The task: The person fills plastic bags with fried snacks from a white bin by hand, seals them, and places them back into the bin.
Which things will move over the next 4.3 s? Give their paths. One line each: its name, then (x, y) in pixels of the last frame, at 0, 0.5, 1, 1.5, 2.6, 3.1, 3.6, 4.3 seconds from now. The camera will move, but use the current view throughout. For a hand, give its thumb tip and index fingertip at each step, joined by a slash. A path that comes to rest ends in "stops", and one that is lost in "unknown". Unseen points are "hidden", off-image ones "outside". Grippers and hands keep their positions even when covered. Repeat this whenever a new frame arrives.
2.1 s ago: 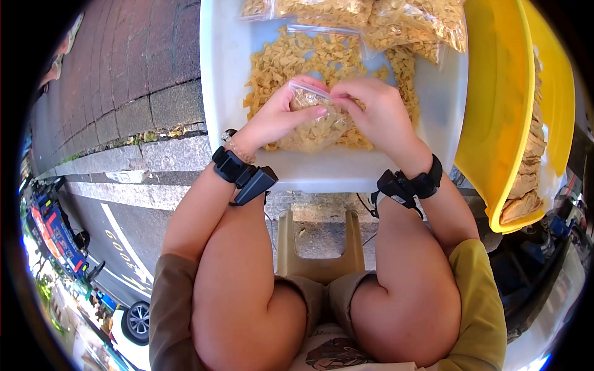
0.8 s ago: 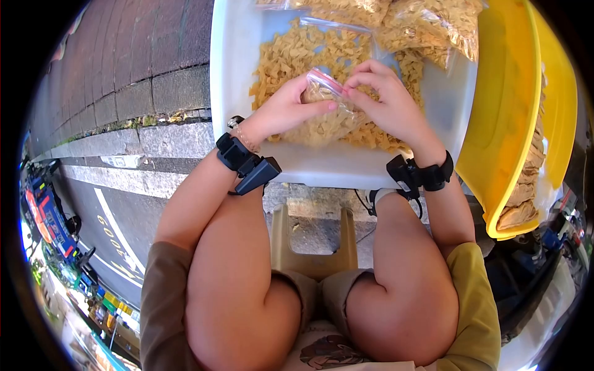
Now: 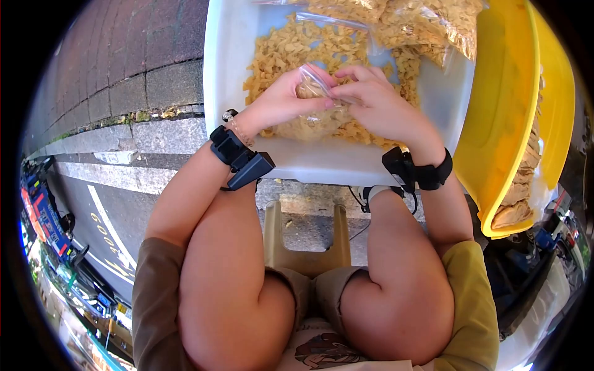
clear zip bag of fried snacks: (316, 109) (313, 109) (314, 107) (311, 108) (321, 89) (295, 73) (296, 65) (313, 61)
left hand: (332, 101)/(333, 83) (331, 97)/(335, 85) (328, 90)/(332, 83) (324, 85)/(326, 77) (303, 56)/(300, 53) (290, 36)/(287, 33) (293, 28)/(288, 26) (286, 9)/(297, 5)
right hand: (351, 100)/(331, 93) (350, 95)/(342, 94) (348, 93)/(349, 89) (338, 87)/(341, 86) (308, 85)/(328, 70) (292, 50)/(303, 42) (296, 43)/(299, 34) (325, 25)/(326, 18)

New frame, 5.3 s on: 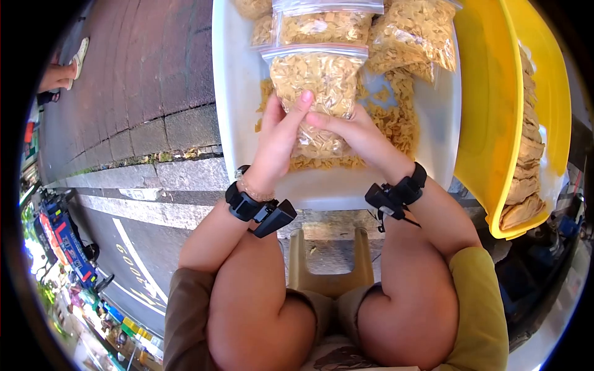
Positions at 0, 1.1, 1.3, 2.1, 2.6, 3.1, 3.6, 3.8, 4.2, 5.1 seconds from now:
clear zip bag of fried snacks: (316, 97) (307, 84) (310, 102) (313, 129) (304, 126) (302, 125) (309, 129) (318, 131) (313, 134) (305, 136)
left hand: (299, 86)/(296, 80) (296, 88)/(278, 60) (300, 86)/(288, 63) (307, 102)/(306, 89) (303, 95)/(305, 81) (297, 97)/(299, 85) (311, 104)/(310, 91) (319, 111)/(317, 99) (316, 107)/(312, 96) (312, 111)/(318, 109)
right hand: (309, 117)/(304, 96) (309, 79)/(313, 61) (317, 95)/(323, 73) (322, 103)/(325, 83) (311, 114)/(310, 96) (332, 92)/(336, 91) (328, 100)/(334, 90) (333, 99)/(338, 87) (331, 100)/(333, 92) (320, 116)/(328, 107)

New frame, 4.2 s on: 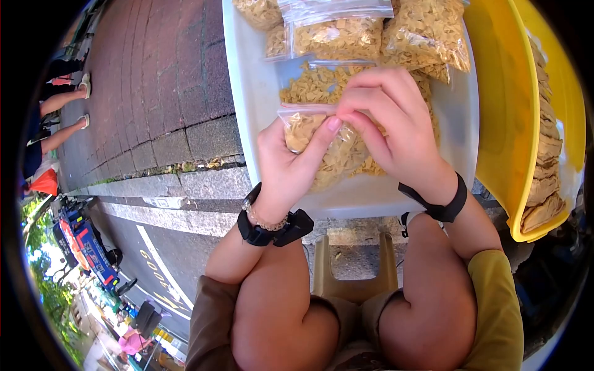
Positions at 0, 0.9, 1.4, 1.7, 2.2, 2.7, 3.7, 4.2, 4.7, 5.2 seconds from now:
clear zip bag of fried snacks: (332, 146) (325, 148) (315, 140) (318, 142) (331, 113) (332, 116) (495, 52) (363, 146) (346, 160) (343, 157)
left hand: (334, 119)/(330, 108) (330, 123)/(336, 120) (292, 97)/(309, 101) (268, 90)/(297, 95) (331, 109)/(317, 87) (325, 112)/(305, 79) (207, 91)/(226, 75) (352, 145)/(348, 111) (353, 129)/(348, 136) (339, 120)/(344, 132)
right hand: (348, 111)/(349, 104) (338, 127)/(346, 118) (346, 122)/(352, 113) (350, 123)/(373, 120) (339, 125)/(333, 101) (359, 113)/(352, 83) (478, 72)/(470, 86) (360, 117)/(370, 124) (351, 136)/(353, 136) (344, 122)/(349, 129)

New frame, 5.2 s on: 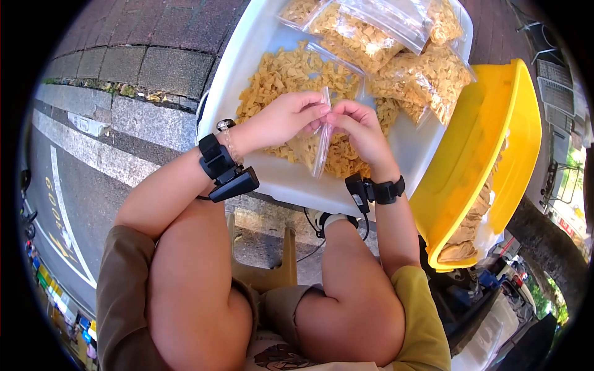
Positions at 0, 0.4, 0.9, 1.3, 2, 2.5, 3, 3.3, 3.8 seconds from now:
clear zip bag of fried snacks: (311, 141) (309, 142) (309, 141) (311, 134) (323, 123) (318, 123) (319, 125) (325, 113) (320, 108)
left hand: (326, 107)/(322, 119) (325, 113)/(317, 123) (325, 110)/(319, 122) (315, 105)/(317, 98) (319, 122)/(318, 96) (325, 119)/(327, 97) (334, 110)/(340, 104) (324, 71)/(332, 73) (308, 48)/(317, 48)
right hand: (329, 110)/(329, 119) (326, 113)/(330, 112) (326, 108)/(327, 108) (326, 118)/(331, 113) (342, 116)/(348, 116) (332, 105)/(337, 103) (341, 98)/(361, 113) (370, 104)/(371, 94) (297, 131)/(305, 88)

